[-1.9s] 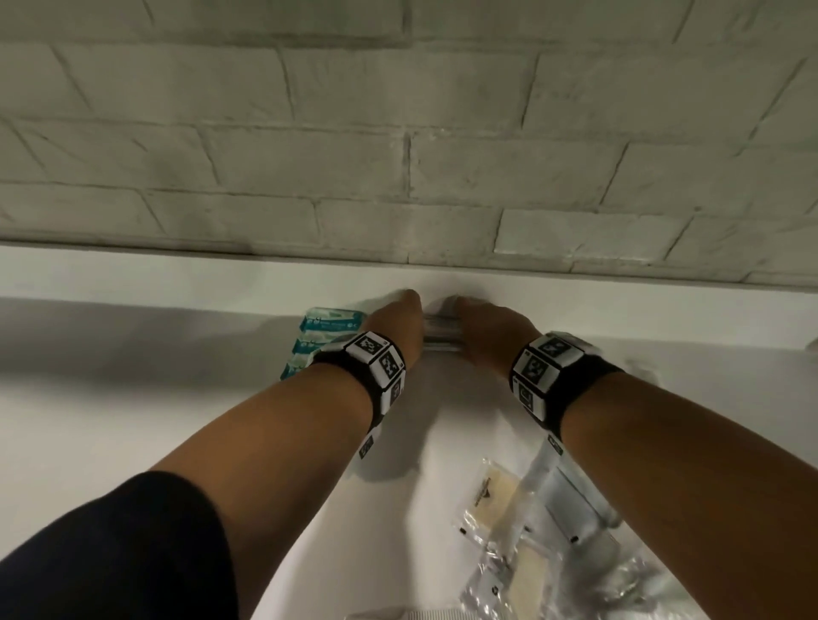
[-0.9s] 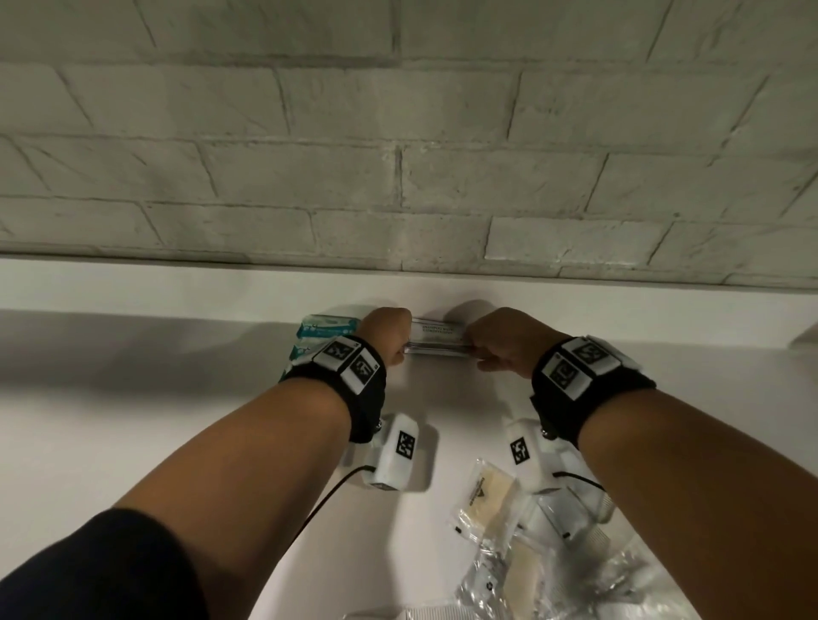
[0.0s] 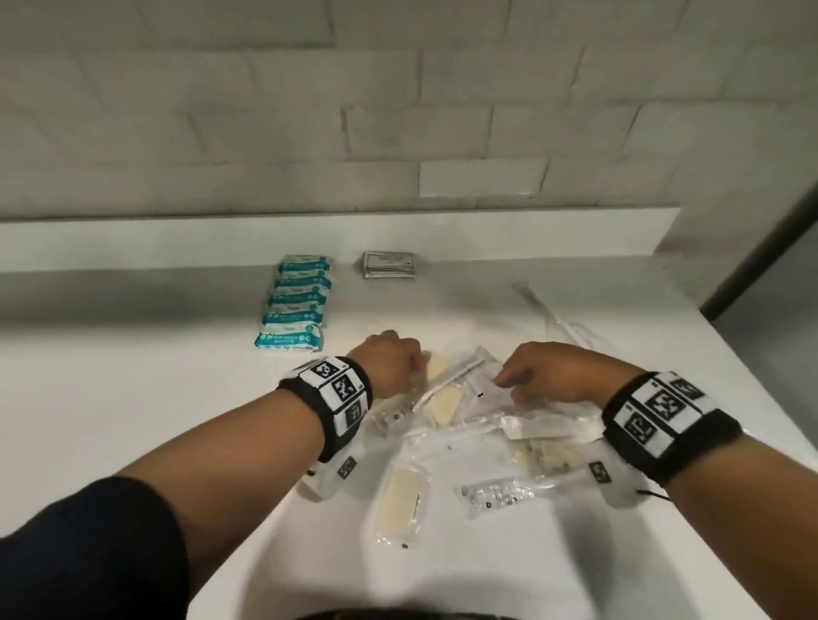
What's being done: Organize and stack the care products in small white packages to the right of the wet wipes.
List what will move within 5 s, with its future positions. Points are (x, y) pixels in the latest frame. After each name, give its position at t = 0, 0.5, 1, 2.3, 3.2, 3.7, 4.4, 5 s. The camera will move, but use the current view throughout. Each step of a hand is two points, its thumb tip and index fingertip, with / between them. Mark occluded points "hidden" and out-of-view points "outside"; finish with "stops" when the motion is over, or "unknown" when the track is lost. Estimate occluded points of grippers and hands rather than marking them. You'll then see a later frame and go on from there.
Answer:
bunch of small white sachets: (483, 387) (483, 378) (540, 335) (549, 353) (501, 323) (501, 324) (469, 325) (393, 326)
left hand: (416, 374)/(417, 369) (439, 371)/(444, 371) (492, 380)/(493, 354) (567, 366)/(529, 331) (546, 333)/(535, 322) (511, 311)/(555, 321) (510, 364)/(516, 340) (401, 337)/(413, 355)
right hand: (516, 397)/(512, 390) (492, 383)/(494, 357) (560, 337)/(564, 334) (594, 348)/(587, 346) (611, 399)/(577, 364) (524, 348)/(529, 321) (525, 324)/(548, 327) (433, 361)/(439, 300)

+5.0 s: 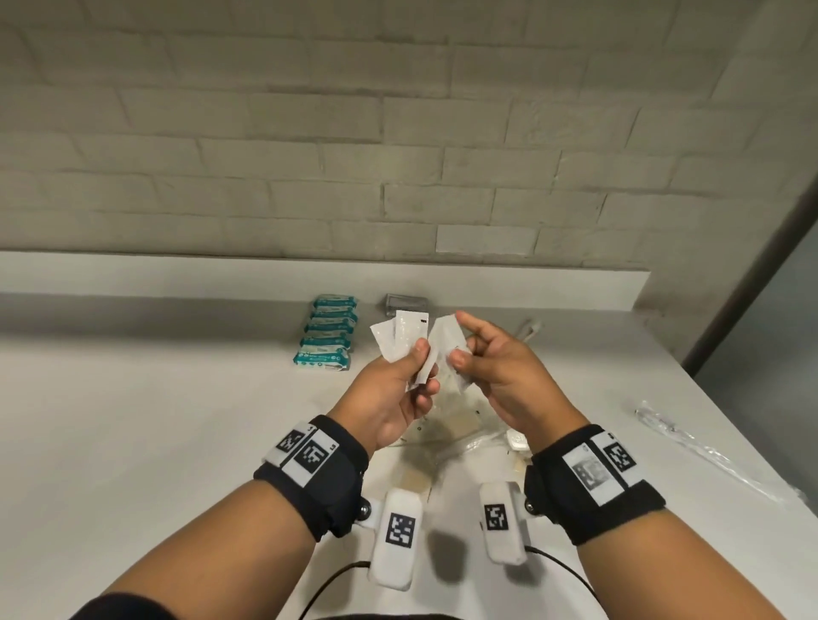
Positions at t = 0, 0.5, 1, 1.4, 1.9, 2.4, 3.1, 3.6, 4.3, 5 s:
bunch of small white sachets: (415, 341) (405, 353) (403, 361) (405, 351) (413, 359) (403, 356) (408, 349) (428, 365) (403, 368) (368, 349)
left hand: (427, 338)/(435, 350) (410, 365)/(424, 359) (403, 368)/(425, 363) (410, 362)/(420, 359) (405, 363)/(404, 343) (403, 367)/(416, 369) (393, 361)/(384, 344) (361, 326)/(394, 362) (397, 335)/(411, 336) (387, 332)/(380, 327)
right hand: (450, 358)/(455, 317) (439, 335)/(437, 339) (451, 349)/(451, 338) (416, 357)/(415, 348) (430, 358)/(423, 349) (404, 358)/(404, 353) (428, 339)/(427, 338) (415, 365)/(421, 357) (384, 363)/(408, 315) (372, 379)/(398, 338)

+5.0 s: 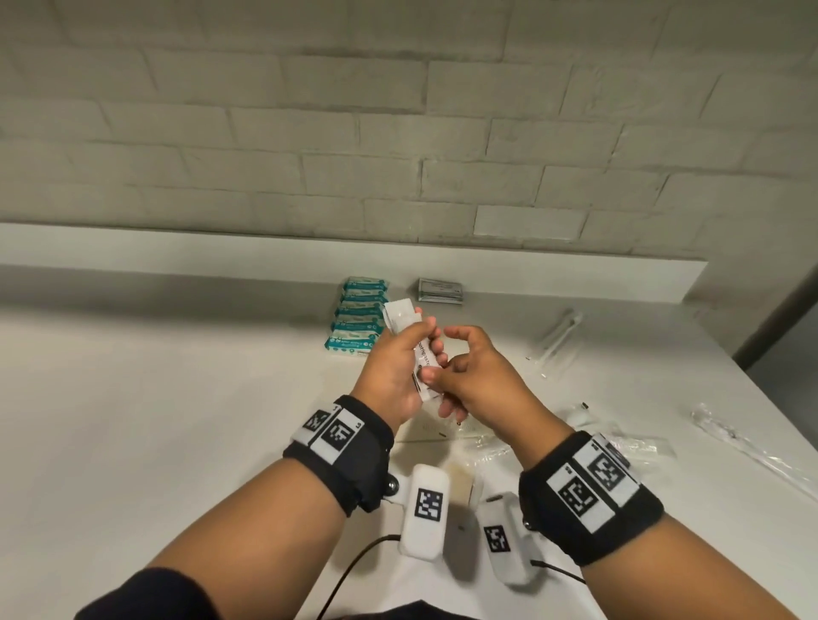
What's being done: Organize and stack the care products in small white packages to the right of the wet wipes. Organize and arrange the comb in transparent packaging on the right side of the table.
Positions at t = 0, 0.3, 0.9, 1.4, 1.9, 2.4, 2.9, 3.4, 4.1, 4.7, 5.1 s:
bunch of small white sachets: (412, 339) (435, 378) (419, 335) (446, 327) (444, 318) stops
bunch of clear-wrapped beige packets: hidden hidden hidden (450, 395) (450, 395) (450, 395) (465, 400) (448, 401) (480, 475) (593, 484) (618, 468)
white toothbrush in clear wrapper: hidden hidden hidden (472, 400) (472, 400) (472, 400) (488, 400) (492, 425) (541, 441) hidden hidden
left hand: (433, 321)/(425, 316) (458, 350)/(472, 345) (418, 301)/(431, 306) (446, 285)/(438, 272) (438, 332)/(430, 323) (439, 334)/(432, 320) (462, 385)/(455, 377) (443, 414)/(432, 396) (474, 508)/(461, 471) (584, 516)/(569, 495) (608, 507)/(597, 462)
right hand: (417, 371)/(442, 328) (427, 422)/(417, 289) (429, 335)/(441, 317) (449, 326)/(453, 328) (451, 336)/(451, 314) (453, 338)/(449, 314) (504, 394)/(501, 387) (494, 416)/(484, 409) (532, 385)/(547, 383) (630, 500)/(626, 464) (660, 495)/(648, 440)

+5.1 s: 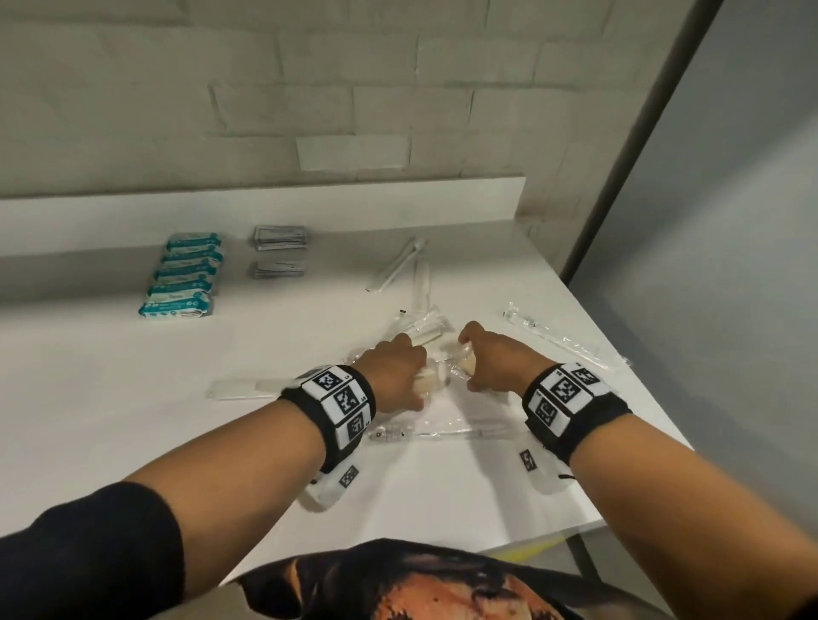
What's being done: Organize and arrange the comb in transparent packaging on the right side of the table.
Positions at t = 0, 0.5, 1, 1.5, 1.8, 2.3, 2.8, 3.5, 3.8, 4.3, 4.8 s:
bunch of clear-wrapped beige packets: (444, 371) (445, 308) (464, 286) (447, 275) (459, 281) (459, 289) (442, 305) (476, 296) (494, 315) (451, 294) (458, 284)
left hand: (422, 404)/(418, 370) (454, 292)/(446, 290) (497, 288)/(484, 271) (476, 280)/(467, 266) (486, 284)/(477, 254) (497, 309)/(480, 286) (465, 313)/(464, 308) (493, 309)/(496, 297) (500, 332)/(506, 316) (470, 309)/(474, 299) (475, 289)/(477, 287)
right hand: (469, 385)/(462, 342) (474, 300)/(467, 279) (496, 282)/(501, 274) (487, 297)/(490, 271) (493, 284)/(488, 270) (515, 300)/(517, 302) (499, 315)/(495, 314) (496, 268)/(499, 273) (504, 295)/(504, 290) (520, 361)/(523, 358) (496, 286)/(514, 287)

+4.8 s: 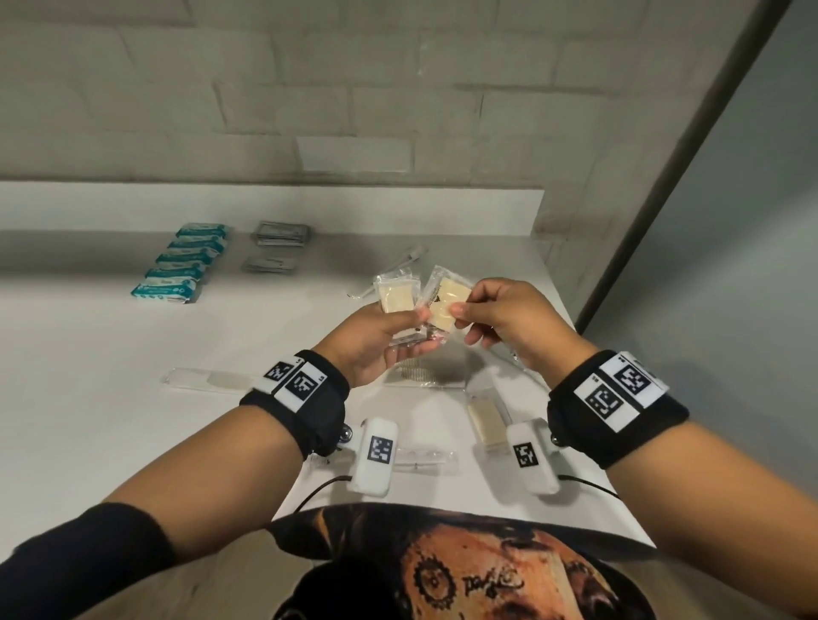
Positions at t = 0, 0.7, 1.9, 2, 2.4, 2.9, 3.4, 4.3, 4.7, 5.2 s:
bunch of clear-wrapped beige packets: (419, 300) (408, 284) (423, 311) (425, 309) (433, 318) (403, 315) (440, 301) (500, 376) (488, 435) (489, 384)
left hand: (427, 309)/(436, 306) (427, 300)/(425, 280) (438, 312)/(449, 308) (439, 308)/(451, 305) (446, 327)/(447, 309) (418, 320)/(423, 306) (423, 308)/(434, 308) (436, 358)/(443, 360) (472, 422)/(470, 445) (473, 396)/(469, 360)
right hand: (451, 308)/(468, 312) (456, 319)/(467, 311) (443, 324)/(452, 324) (442, 325)/(453, 327) (457, 302)/(459, 300) (470, 394)/(471, 387) (459, 292)/(463, 297) (496, 343)/(501, 346) (491, 391)/(517, 410) (496, 408)/(501, 380)

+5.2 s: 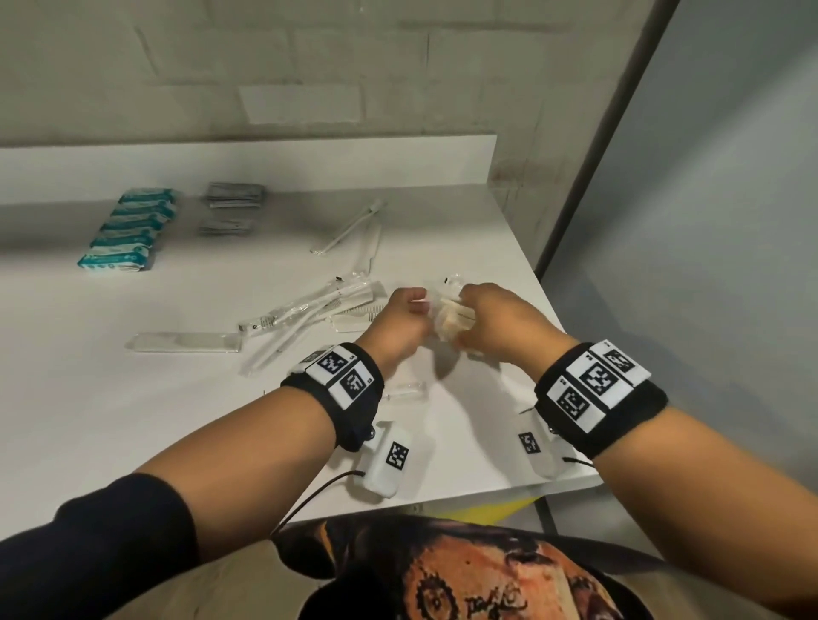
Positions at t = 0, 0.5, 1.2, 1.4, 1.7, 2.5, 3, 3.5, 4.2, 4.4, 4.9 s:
bunch of clear-wrapped beige packets: (451, 318) (452, 332) (350, 269) (255, 256) (206, 256) stops
comb in clear wrapper: (185, 341) (185, 341) (185, 341) (185, 341) (185, 341) (185, 341) (204, 341) (296, 300) (292, 293) (269, 273) (223, 220)
toothbrush in clear wrapper: (403, 391) (403, 391) (403, 391) (403, 391) (403, 391) (403, 391) (403, 391) (403, 391) (403, 391) (331, 388) (321, 317)
white toothbrush in clear wrapper: (291, 308) (291, 308) (291, 308) (291, 308) (291, 308) (291, 308) (291, 308) (271, 358) (308, 255) (261, 235) (224, 197)
long item in clear wrapper: (349, 228) (349, 228) (349, 228) (349, 228) (349, 228) (349, 228) (328, 267) (362, 248) (379, 295) (355, 289) hidden
left hand: (436, 329)/(432, 298) (449, 354)/(449, 309) (351, 281)/(353, 286) (256, 265)/(254, 267) (201, 259)/(203, 263) (172, 245)/(172, 253) (188, 336)/(195, 329) (269, 318)/(266, 312) (269, 306)/(261, 310) (256, 295)/(252, 296) (225, 252)/(218, 253)
right hand: (458, 339)/(462, 314) (456, 352)/(462, 329) (346, 289)/(354, 287) (260, 253)/(263, 260) (209, 258)/(216, 262) (247, 224)/(260, 236) (332, 267)/(338, 255) (397, 264)/(392, 258) (438, 335)/(446, 322) (380, 416)/(369, 380) (355, 335)/(360, 329)

